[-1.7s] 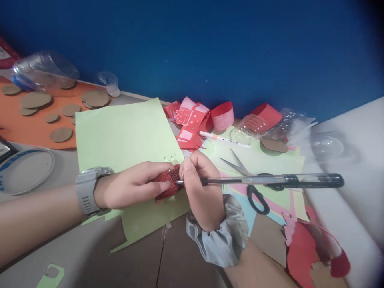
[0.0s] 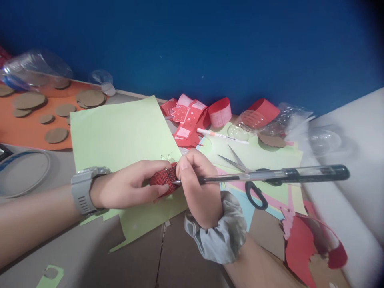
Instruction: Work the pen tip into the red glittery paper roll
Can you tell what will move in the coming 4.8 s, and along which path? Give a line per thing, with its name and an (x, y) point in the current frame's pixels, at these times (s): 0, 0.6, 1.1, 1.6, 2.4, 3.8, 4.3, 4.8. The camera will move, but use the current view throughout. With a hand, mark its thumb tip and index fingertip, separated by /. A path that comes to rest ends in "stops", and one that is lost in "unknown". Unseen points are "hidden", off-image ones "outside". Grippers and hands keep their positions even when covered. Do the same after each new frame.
clear pen with black cap: (249, 177) (246, 174) (249, 174) (248, 173) (247, 171) (242, 171) (236, 164) (237, 164)
red glittery paper roll: (164, 179) (164, 179) (164, 179) (164, 179) (164, 179) (163, 171) stops

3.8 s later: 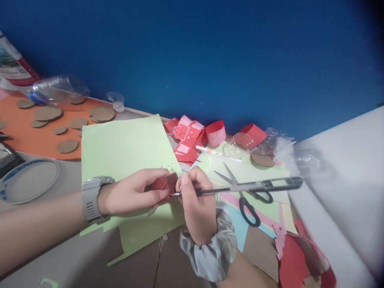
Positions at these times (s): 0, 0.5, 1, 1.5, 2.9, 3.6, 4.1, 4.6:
clear pen with black cap: (234, 188) (229, 182) (230, 182) (229, 182) (228, 178) stops

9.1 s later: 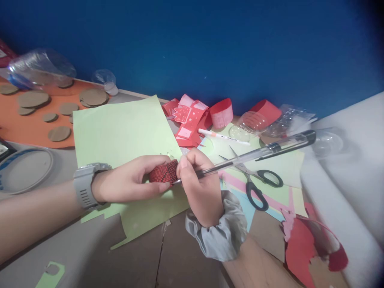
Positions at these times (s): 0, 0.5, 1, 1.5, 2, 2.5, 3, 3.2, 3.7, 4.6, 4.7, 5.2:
clear pen with black cap: (238, 160) (236, 162) (235, 161) (236, 162) (234, 162) (232, 160) (231, 159) (231, 159) (231, 159) (240, 166) (243, 168) (235, 165)
right hand: (180, 161)/(193, 177) (180, 160)/(193, 178) (180, 159)/(192, 177) (180, 157)/(192, 176) (179, 157)/(192, 176) (180, 156)/(191, 175) (180, 157)/(190, 175) (181, 157)/(191, 176) (181, 157)/(191, 174) (187, 155)/(192, 176) (188, 157)/(194, 178) (178, 163)/(191, 180)

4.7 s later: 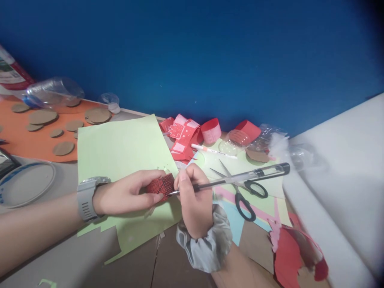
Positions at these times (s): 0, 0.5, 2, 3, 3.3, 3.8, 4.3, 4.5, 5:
clear pen with black cap: (226, 181) (220, 178) (225, 180) (223, 177) (223, 178) (222, 176) stops
right hand: (181, 170)/(186, 189) (172, 176)/(184, 192) (178, 170)/(185, 189) (176, 170)/(183, 189) stops

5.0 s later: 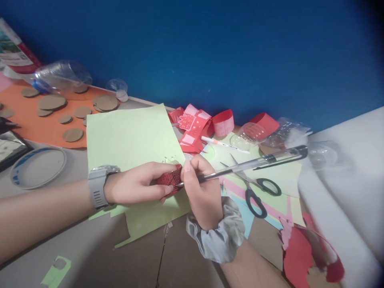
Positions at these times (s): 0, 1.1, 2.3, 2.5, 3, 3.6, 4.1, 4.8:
clear pen with black cap: (237, 168) (237, 168) (239, 171) (239, 170) (237, 169) (238, 170) (250, 182) (241, 174)
right hand: (185, 163)/(193, 182) (185, 164)/(195, 181) (185, 163)/(195, 181) (186, 163)/(194, 181) (185, 163)/(195, 181) (187, 163)/(193, 181) (193, 164)/(197, 184) (185, 165)/(193, 183)

